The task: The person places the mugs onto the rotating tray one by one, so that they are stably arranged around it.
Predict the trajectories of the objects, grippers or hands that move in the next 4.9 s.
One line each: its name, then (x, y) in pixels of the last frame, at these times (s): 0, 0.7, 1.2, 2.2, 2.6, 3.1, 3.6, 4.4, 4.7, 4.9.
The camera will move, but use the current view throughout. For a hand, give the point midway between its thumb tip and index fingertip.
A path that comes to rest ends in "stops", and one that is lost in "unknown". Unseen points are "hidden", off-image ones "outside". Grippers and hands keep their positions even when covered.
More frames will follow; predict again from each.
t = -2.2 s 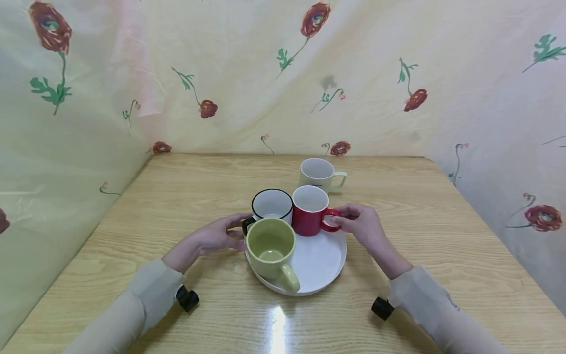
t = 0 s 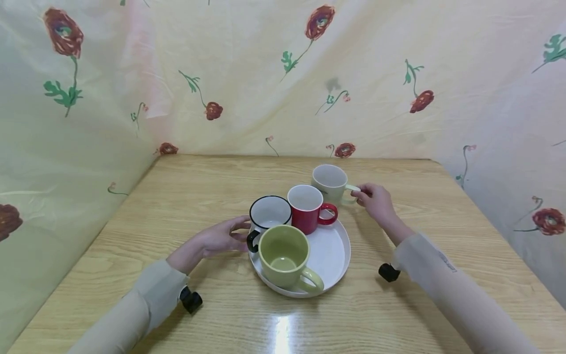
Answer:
pale mint mug with lettering: (329, 185) (352, 198) (360, 198) (348, 206) (347, 206) (347, 206) (347, 206) (338, 211) (335, 212) (331, 212)
right hand: (363, 191) (390, 202) (403, 205) (391, 212) (390, 210) (387, 210) (386, 210) (377, 213) (375, 214) (372, 216)

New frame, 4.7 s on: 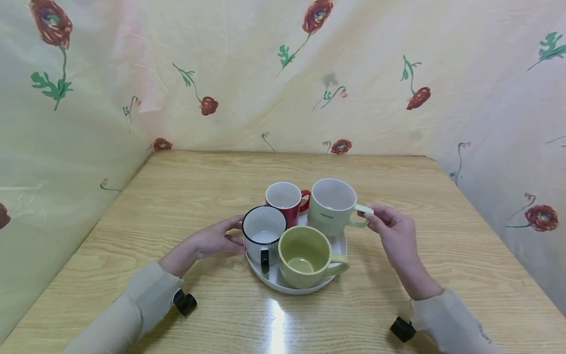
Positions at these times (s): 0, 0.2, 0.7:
pale mint mug with lettering: (332, 207) (328, 208) (318, 213)
right hand: (372, 210) (368, 212) (360, 217)

